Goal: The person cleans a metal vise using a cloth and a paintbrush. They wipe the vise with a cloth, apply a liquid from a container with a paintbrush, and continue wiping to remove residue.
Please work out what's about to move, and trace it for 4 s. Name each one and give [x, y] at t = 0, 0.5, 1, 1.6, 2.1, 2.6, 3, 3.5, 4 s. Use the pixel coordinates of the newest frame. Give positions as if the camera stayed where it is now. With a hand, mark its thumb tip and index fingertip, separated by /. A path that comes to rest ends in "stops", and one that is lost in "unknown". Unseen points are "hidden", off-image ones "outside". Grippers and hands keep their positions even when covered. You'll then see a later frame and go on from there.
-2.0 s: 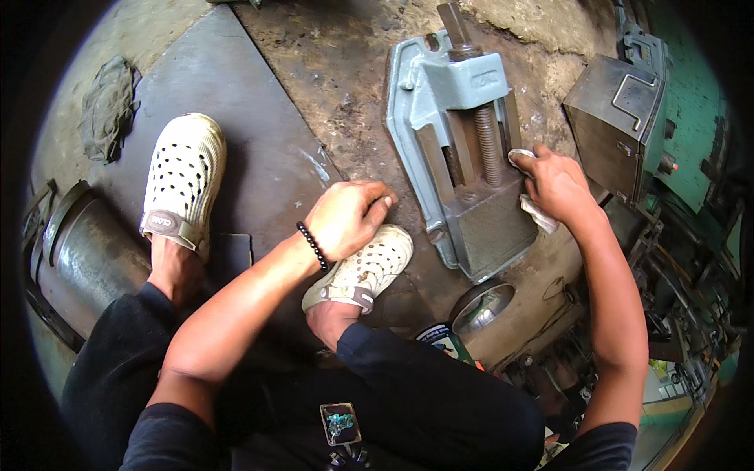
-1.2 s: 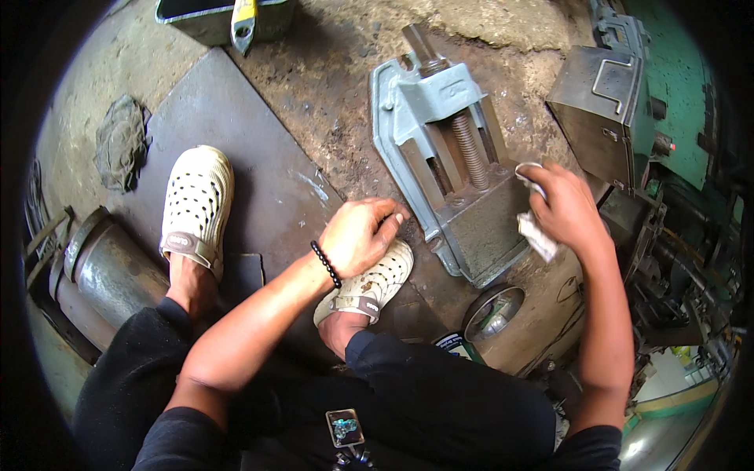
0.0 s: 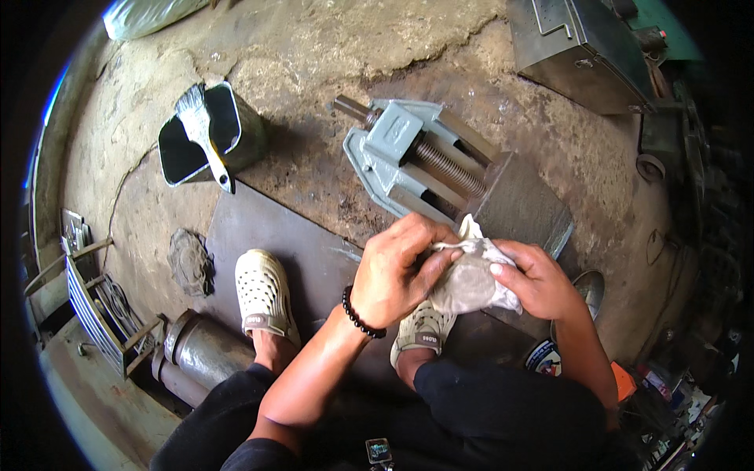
stained white cloth: [474, 278] [506, 290] [501, 292] [497, 293] [510, 276] [490, 262] [481, 277] [481, 269] [465, 288]
left hand: [452, 256]/[449, 242] [490, 269]/[491, 270] [467, 284]/[477, 270] [473, 272]/[473, 254] [488, 284]/[498, 284] [474, 272]/[473, 225] [469, 267]/[485, 269] [470, 262]/[477, 286] [453, 267]/[478, 287]
right hand: [493, 271]/[482, 260] [509, 251]/[491, 234] [507, 262]/[488, 265] [503, 277]/[492, 271] [534, 256]/[512, 256] [509, 254]/[500, 254] [495, 266]/[472, 240] [494, 250]/[493, 258] [473, 257]/[468, 244]

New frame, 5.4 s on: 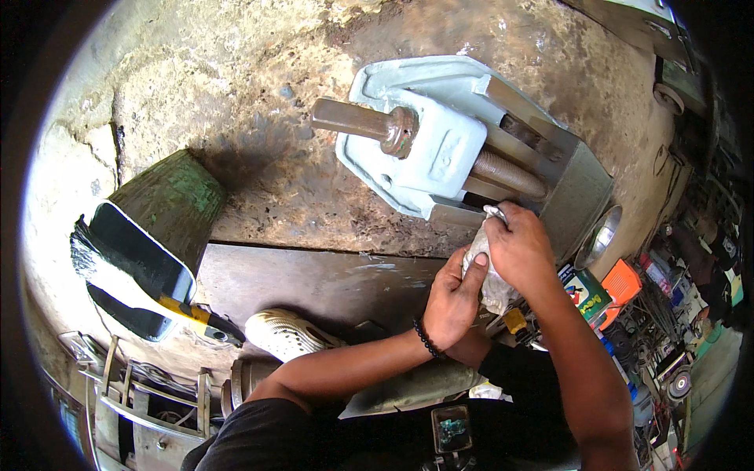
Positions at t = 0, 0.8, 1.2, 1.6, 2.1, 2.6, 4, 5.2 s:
stained white cloth: [490, 264] [454, 257] [481, 276] [467, 275] [482, 309] [471, 261] [462, 276] [582, 307]
left hand: [482, 255]/[492, 248] [454, 266]/[458, 252] [480, 286]/[483, 270] [453, 278]/[453, 266] [459, 304]/[472, 288] [439, 260]/[455, 244] [441, 325]/[450, 306] [562, 341]/[563, 325]
right hand: [493, 219]/[495, 220] [459, 210]/[452, 209] [494, 241]/[493, 222] [484, 247]/[471, 237] [497, 287]/[488, 271] [491, 243]/[495, 231] [473, 262]/[475, 256] [593, 275]/[590, 260]

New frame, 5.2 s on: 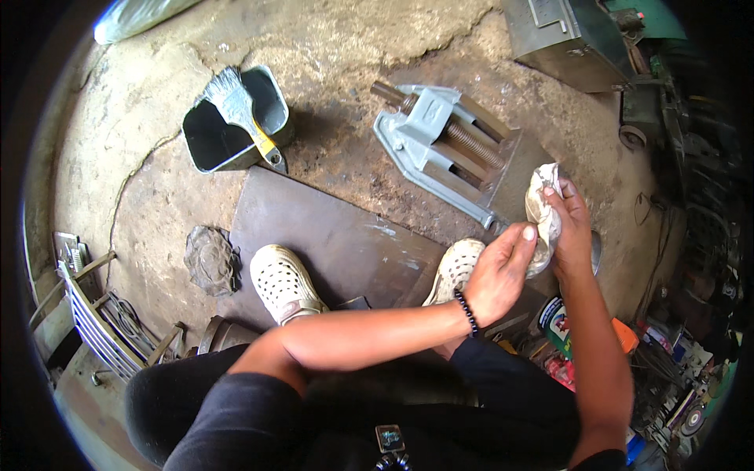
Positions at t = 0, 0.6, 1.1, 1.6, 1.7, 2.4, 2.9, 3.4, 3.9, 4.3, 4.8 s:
stained white cloth: [542, 215] [438, 180] [436, 176] [429, 172] [449, 180] [552, 202] [574, 201] [568, 194] [540, 185] [538, 185] [544, 190]
left hand: [531, 235]/[531, 236] [438, 210]/[435, 190] [423, 210]/[425, 195] [418, 203]/[422, 192] [441, 204]/[442, 192] [524, 170]/[532, 169] [541, 208]/[549, 202] [566, 190]/[553, 185] [532, 180]/[539, 192] [529, 176]/[523, 175] [524, 172]/[530, 171]
right hand: [543, 192]/[538, 184] [442, 176]/[449, 165] [440, 181]/[445, 174] [434, 176]/[439, 168] [455, 177]/[461, 170] [577, 199]/[577, 196] [577, 149]/[563, 156] [570, 156]/[559, 160] [554, 163]/[546, 151] [545, 180]/[541, 177] [550, 179]/[545, 174]

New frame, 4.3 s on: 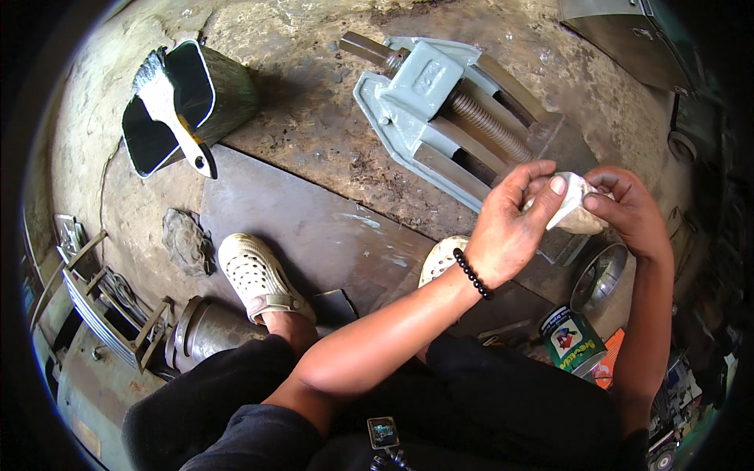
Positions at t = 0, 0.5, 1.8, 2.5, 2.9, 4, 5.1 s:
stained white cloth: [573, 204] [579, 209] [591, 188] [545, 138] [545, 140] [610, 114] [607, 106]
left hand: [563, 191]/[554, 183] [557, 180]/[565, 178] [583, 176]/[585, 179] [541, 138]/[556, 141] [536, 134]/[553, 141] [534, 131]/[553, 132] [543, 124]/[554, 125]
right hand: [583, 200]/[578, 190] [590, 195]/[585, 185] [568, 134]/[572, 127] [517, 100]/[514, 89] [517, 99]/[518, 88] [525, 90]/[527, 86] [519, 83]/[519, 83]

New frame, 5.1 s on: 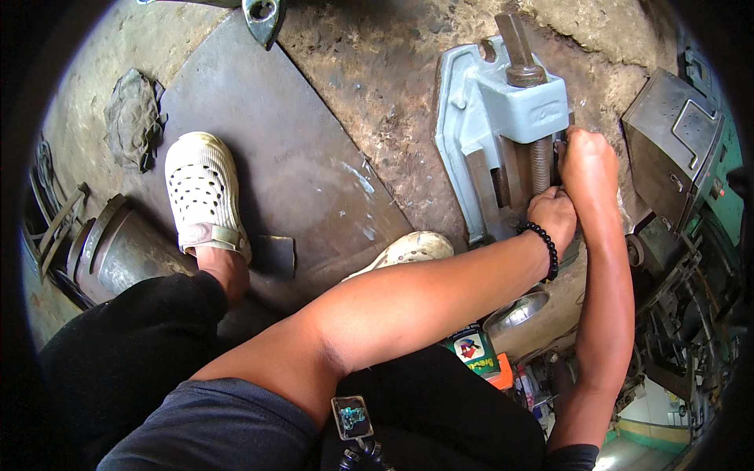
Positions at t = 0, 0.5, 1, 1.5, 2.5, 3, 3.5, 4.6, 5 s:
stained white cloth: [624, 215] [629, 205] [631, 203] [635, 197] [575, 191] [564, 178] [607, 194] [584, 352] [455, 395]
left hand: [567, 188]/[574, 195] [570, 179]/[579, 188] [576, 178]/[579, 185] [579, 168]/[586, 177] [572, 192]/[571, 203] [570, 187]/[570, 188] [597, 218]/[600, 215] [556, 367]/[559, 349] [435, 402]/[436, 355]
right hand: [574, 149]/[573, 147] [577, 138]/[574, 131] [574, 133]/[574, 129] [578, 125]/[577, 121] [576, 144]/[581, 142] [563, 129]/[566, 126] [630, 152]/[629, 145] [580, 367]/[587, 346] [599, 431]/[608, 406]

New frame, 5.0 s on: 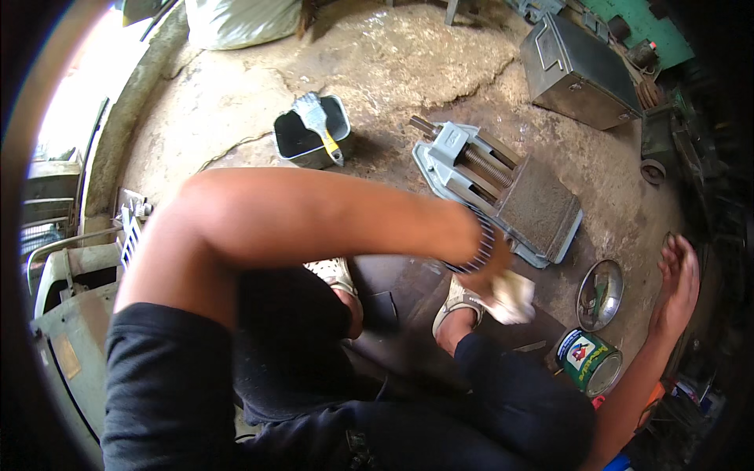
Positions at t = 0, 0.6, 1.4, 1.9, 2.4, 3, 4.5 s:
stained white cloth: [510, 297] [270, 216] [294, 191] [116, 232] [278, 321] [295, 341] [284, 343]
paintbrush with yellow handle: [318, 125] [318, 125] [492, 89] [521, 219] [440, 262] [446, 258] [398, 171]
left hand: [491, 300]/[475, 271] [261, 224]/[258, 221] [282, 205]/[292, 189] [107, 253]/[112, 211] [256, 355]/[245, 302] [279, 374]/[270, 320] [256, 375]/[267, 326]
right hand: [688, 256]/[678, 238] [361, 155]/[396, 136] [584, 99]/[572, 108] [583, 230]/[559, 222] [458, 270]/[456, 262] [446, 289]/[443, 268] [404, 193]/[403, 184]

